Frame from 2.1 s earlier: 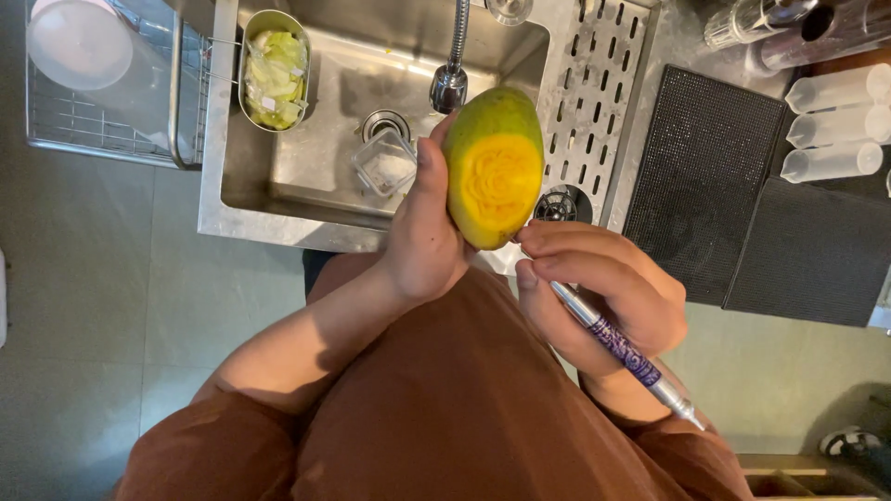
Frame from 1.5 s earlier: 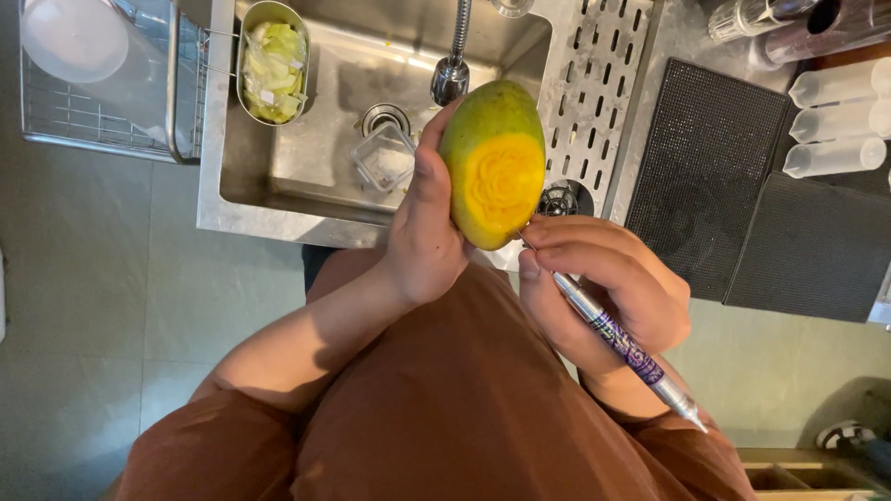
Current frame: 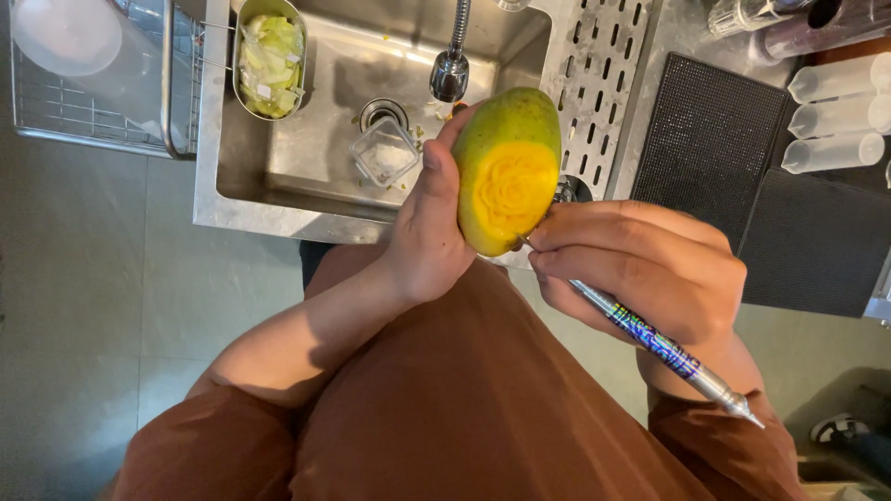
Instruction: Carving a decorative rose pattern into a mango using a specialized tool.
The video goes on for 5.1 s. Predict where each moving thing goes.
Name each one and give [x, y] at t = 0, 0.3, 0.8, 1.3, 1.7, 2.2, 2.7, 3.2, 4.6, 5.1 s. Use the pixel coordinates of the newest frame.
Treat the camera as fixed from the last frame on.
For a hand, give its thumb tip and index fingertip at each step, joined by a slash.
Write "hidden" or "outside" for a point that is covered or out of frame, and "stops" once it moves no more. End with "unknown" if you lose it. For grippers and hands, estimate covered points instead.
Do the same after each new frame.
green mango with carved rose: [507, 170] [505, 167] [493, 164] [488, 162] [497, 166] [503, 170] [498, 163] [484, 161] [474, 158] [477, 149]
silver carving knife with iridescent grip: [645, 333] [645, 333] [646, 333] [653, 332] [661, 329] [677, 329] [680, 326] [674, 316] [660, 311] [643, 312]
left hand: [426, 145]/[505, 113] [422, 149]/[498, 109] [410, 150]/[476, 99] [404, 154]/[474, 109] [420, 154]/[485, 112] [426, 156]/[492, 109] [424, 169]/[479, 103] [413, 203]/[450, 99] [400, 207]/[437, 101] [398, 168]/[454, 94]
right hand: [531, 247]/[540, 250] [531, 247]/[545, 245] [536, 242]/[559, 240] [547, 242]/[567, 242] [548, 240]/[576, 239] [548, 242]/[567, 236] [556, 245]/[580, 233] [560, 230]/[583, 227] [555, 231]/[578, 229] [543, 228]/[566, 231]

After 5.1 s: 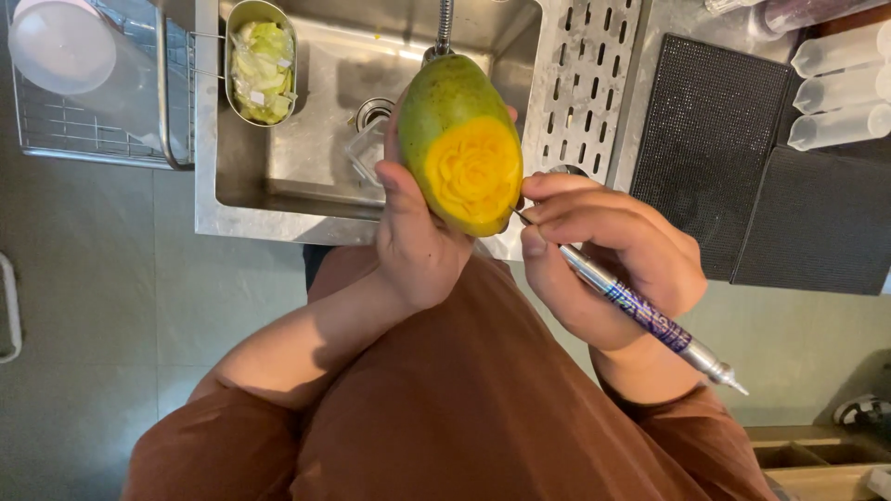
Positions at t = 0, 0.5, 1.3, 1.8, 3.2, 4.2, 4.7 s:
green mango with carved rose: [459, 145] [476, 148] [482, 160] [499, 159] [502, 169] [509, 178] [507, 169]
silver carving knife with iridescent grip: [631, 302] [632, 308] [637, 314] [627, 318] [633, 331] [657, 333] [646, 330]
left hand: [379, 168]/[435, 91] [388, 141]/[488, 114] [384, 116]/[485, 84] [507, 248]/[484, 105] [500, 243]/[487, 109] [509, 255]/[500, 115] [511, 248]/[491, 110]
right hand: [528, 222]/[550, 223] [530, 233]/[558, 232] [535, 237]/[564, 236] [540, 239]/[570, 240] [527, 242]/[545, 232] [534, 247]/[546, 248] [533, 241]/[555, 237]

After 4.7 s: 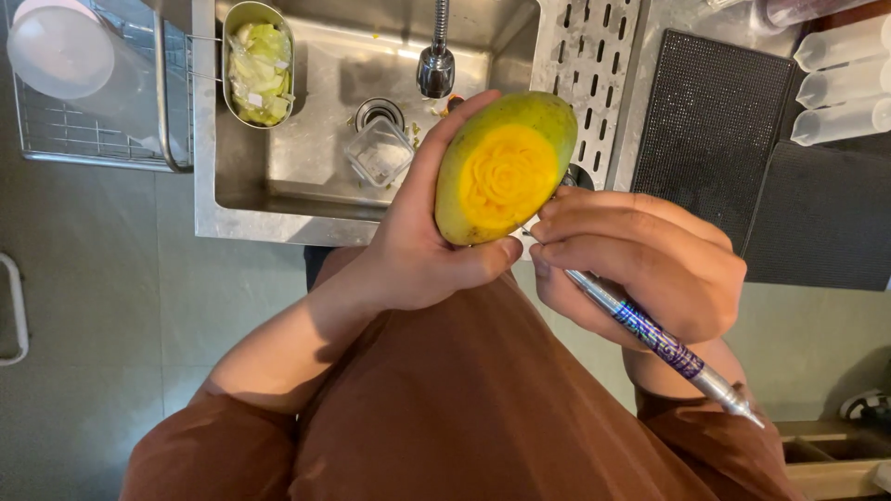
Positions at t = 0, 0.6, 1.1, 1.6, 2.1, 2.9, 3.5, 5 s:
green mango with carved rose: [504, 167] [506, 170] [498, 168] [504, 169] [504, 168] [500, 160] [499, 158] [482, 147]
silver carving knife with iridescent grip: [645, 328] [644, 332] [667, 324] [660, 327] [661, 328] [671, 325] [674, 317] [655, 299]
left hand: [509, 247]/[488, 108] [512, 245]/[483, 109] [513, 247]/[476, 103] [518, 244]/[472, 110] [519, 243]/[471, 110] [534, 233]/[464, 107] [537, 231]/[463, 110] [529, 217]/[438, 108]
right hand: [531, 240]/[552, 236] [534, 243]/[557, 236] [558, 242]/[585, 240] [549, 237]/[578, 236] [551, 236]/[574, 227] [558, 227]/[581, 222] [562, 220]/[585, 220] [557, 223]/[578, 227]

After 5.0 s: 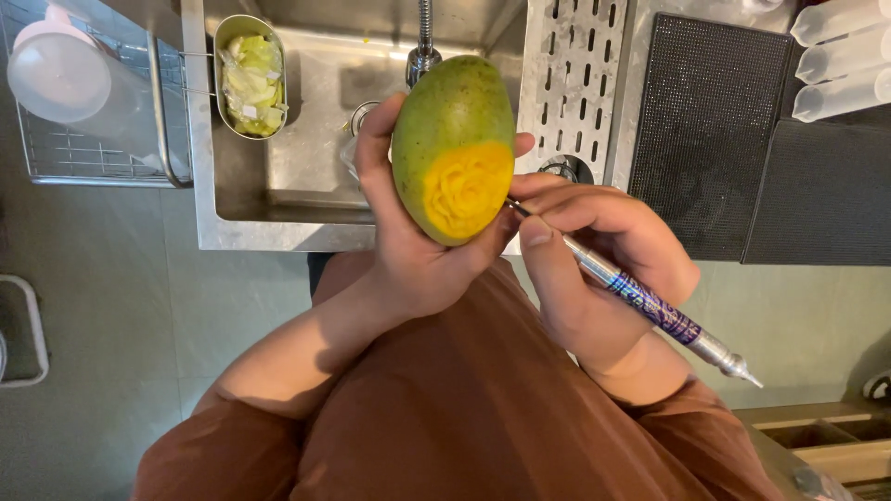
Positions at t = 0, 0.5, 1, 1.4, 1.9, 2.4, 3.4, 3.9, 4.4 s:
green mango with carved rose: [454, 149] [462, 139] [472, 137] [487, 148] [491, 153] [491, 158] [492, 157] [510, 133] [555, 141]
silver carving knife with iridescent grip: [635, 294] [625, 292] [612, 285] [620, 300] [614, 308] [610, 318] [634, 321] [649, 326] [624, 336]
left hand: [510, 216]/[404, 112] [505, 212]/[428, 92] [502, 212]/[435, 93] [502, 222]/[481, 109] [503, 231]/[483, 108] [499, 235]/[482, 107] [500, 233]/[482, 106] [455, 173]/[501, 80] [526, 197]/[548, 80]
right hand: [534, 221]/[554, 224] [524, 214]/[543, 220] [519, 203]/[540, 202] [526, 217]/[558, 220] [521, 221]/[549, 227] [521, 229]/[551, 232] [538, 242]/[568, 238] [569, 234]/[595, 235] [564, 228]/[591, 233]

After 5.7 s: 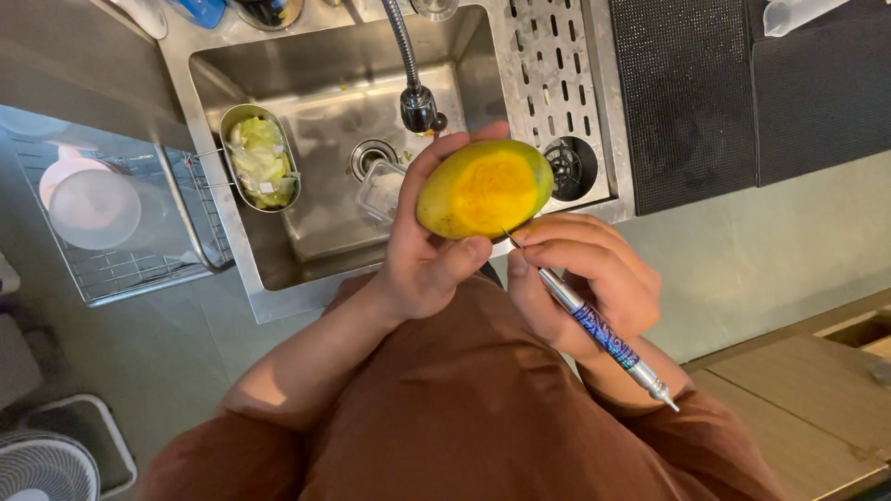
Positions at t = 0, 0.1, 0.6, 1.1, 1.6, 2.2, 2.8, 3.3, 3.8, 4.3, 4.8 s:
green mango with carved rose: [484, 189] [486, 189] [490, 196] [490, 200] [490, 202] [493, 198] [492, 196] [493, 193] [483, 202] [488, 205] [487, 211]
silver carving knife with iridescent grip: [593, 326] [596, 324] [604, 323] [612, 320] [623, 318] [623, 320] [619, 319] [622, 321] [655, 319] [645, 310] [651, 312]
left hand: [485, 242]/[461, 142] [487, 240]/[464, 144] [488, 241]/[471, 151] [485, 245]/[472, 155] [485, 247]/[476, 157] [484, 242]/[474, 154] [485, 238]/[472, 152] [487, 240]/[472, 150] [496, 256]/[455, 167] [503, 263]/[471, 151] [500, 265]/[476, 155]
right hand: [518, 248]/[537, 246] [520, 245]/[537, 246] [517, 251]/[536, 246] [518, 254]/[534, 248] [523, 255]/[534, 253] [529, 252]/[543, 249] [531, 251]/[547, 242] [531, 254]/[554, 246] [551, 254]/[576, 252] [541, 244]/[564, 237] [540, 250]/[554, 246]

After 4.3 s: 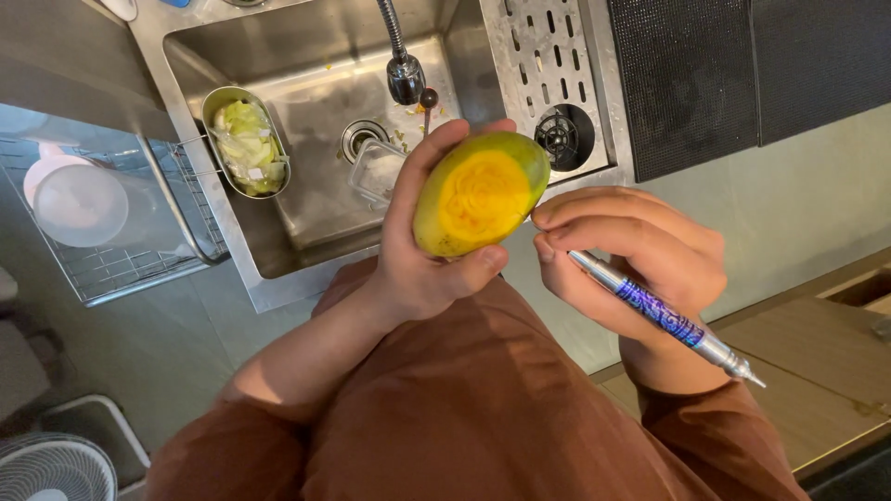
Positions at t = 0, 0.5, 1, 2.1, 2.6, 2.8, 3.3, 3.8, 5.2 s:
green mango with carved rose: [480, 193] [480, 199] [483, 202] [473, 195] [467, 195] [464, 195] [464, 195] [460, 194] [471, 187]
left hand: [499, 254]/[460, 136] [495, 256]/[466, 140] [495, 259]/[474, 143] [503, 255]/[448, 146] [507, 250]/[433, 150] [506, 248]/[431, 151] [508, 251]/[426, 154] [496, 252]/[425, 145] [461, 255]/[469, 120]
right hand: [537, 235]/[560, 229] [535, 242]/[550, 240] [537, 239]/[556, 240] [532, 232]/[549, 222] [529, 224]/[549, 222] [526, 224]/[546, 223] [530, 223]/[549, 225] [526, 229]/[548, 229] [564, 244]/[596, 244]

